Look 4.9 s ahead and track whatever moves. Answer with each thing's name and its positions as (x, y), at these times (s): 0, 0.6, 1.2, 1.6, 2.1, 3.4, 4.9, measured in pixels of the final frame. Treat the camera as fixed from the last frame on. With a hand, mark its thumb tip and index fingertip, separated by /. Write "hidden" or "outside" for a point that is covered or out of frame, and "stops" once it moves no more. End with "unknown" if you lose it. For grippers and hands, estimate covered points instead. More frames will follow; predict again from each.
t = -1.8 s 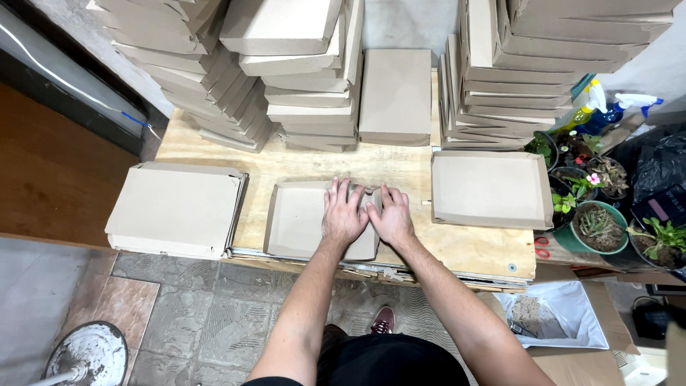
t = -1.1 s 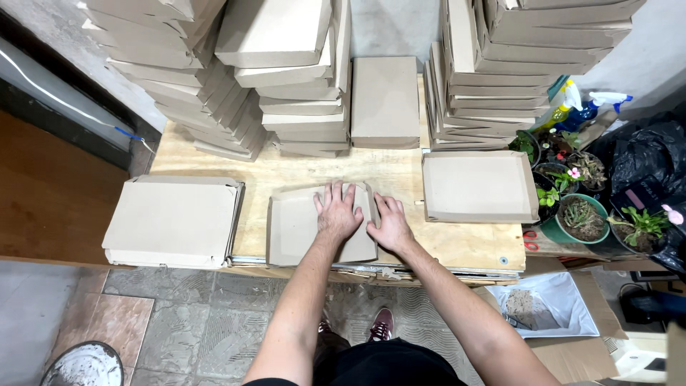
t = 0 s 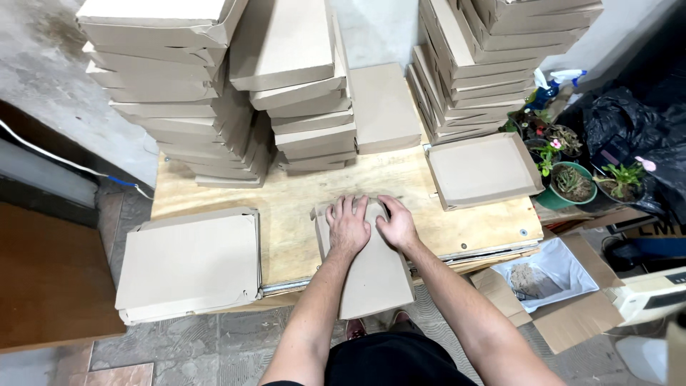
shallow brown cardboard tray: (364, 259) (366, 262) (363, 262) (363, 262) (364, 262) (362, 261) (358, 241)
left hand: (363, 223)/(365, 198) (363, 224)/(367, 203) (363, 223)/(367, 201) (364, 222)/(369, 201) (364, 223)/(370, 202) (361, 223)/(367, 200) (325, 212)/(329, 213)

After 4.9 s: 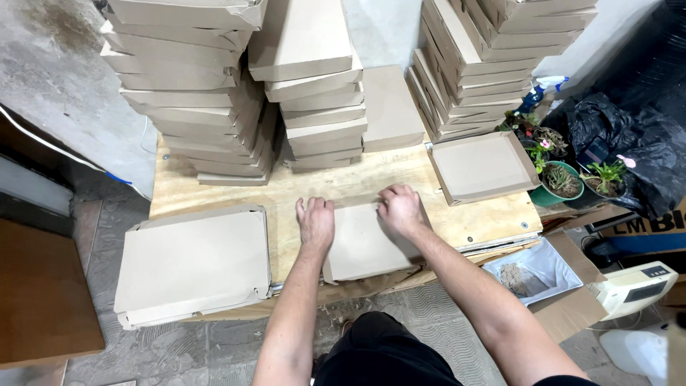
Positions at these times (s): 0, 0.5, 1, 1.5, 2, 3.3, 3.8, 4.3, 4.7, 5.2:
shallow brown cardboard tray: (362, 238) (357, 242) (358, 248) (355, 249) (354, 249) (357, 251) (370, 253) (369, 271) stops
left hand: (330, 210)/(332, 211) (340, 205)/(346, 202) (373, 211)/(382, 200) (373, 219)/(387, 204) (374, 219)/(386, 206) (360, 205)/(364, 193) (337, 205)/(338, 193) (352, 217)/(362, 203) stops
right hand: (379, 207)/(379, 197) (394, 218)/(394, 208) (396, 215)/(396, 197) (391, 216)/(392, 201) (391, 218)/(391, 201) (405, 223)/(408, 211) (389, 214)/(386, 201) (379, 218)/(374, 201) (374, 223)/(370, 203) (370, 224)/(369, 204)

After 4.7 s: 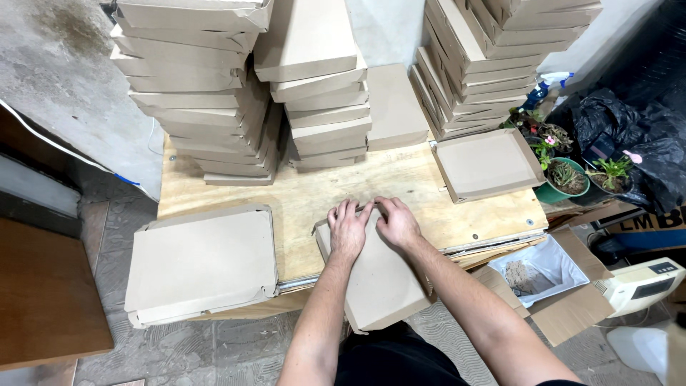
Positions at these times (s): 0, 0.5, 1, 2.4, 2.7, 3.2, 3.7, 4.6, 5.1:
shallow brown cardboard tray: (375, 268) (374, 269) (373, 267) (366, 181) (365, 187) (357, 217) stops
left hand: (360, 216)/(372, 204) (361, 216)/(370, 204) (358, 216)/(369, 202) (299, 174)/(300, 170) (313, 195)/(306, 194) (321, 231)/(315, 215) (337, 248)/(328, 210) (350, 255)/(349, 198) (348, 257)/(342, 216)
right hand: (379, 219)/(375, 200) (376, 221)/(374, 201) (376, 222)/(376, 201) (436, 153)/(431, 146) (433, 195)/(425, 182) (408, 221)/(416, 204) (400, 229)/(391, 211) (367, 250)/(366, 195) (367, 242)/(387, 208)

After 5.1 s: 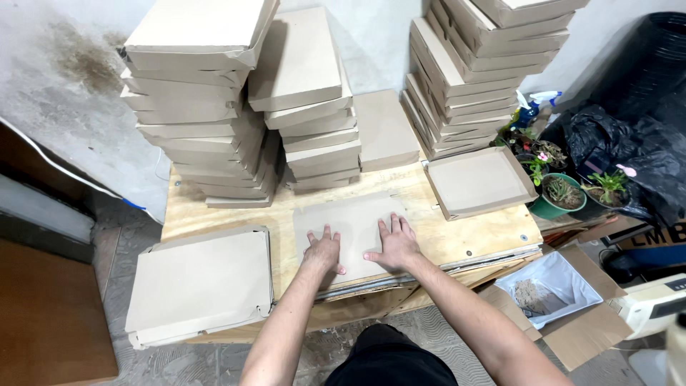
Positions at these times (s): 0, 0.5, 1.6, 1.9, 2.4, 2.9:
shallow brown cardboard tray: (353, 237) (352, 237) (332, 217) (237, 252) (201, 275) (201, 269)
left hand: (343, 272)/(338, 232) (342, 273)/(337, 235) (285, 238)/(259, 217) (254, 254)/(232, 240) (235, 266)/(223, 251) (191, 256)/(166, 249)
right hand: (360, 256)/(380, 223) (395, 223)/(410, 216) (376, 219)/(376, 207) (293, 242)/(293, 230) (252, 257)/(254, 250) (256, 254)/(257, 246)

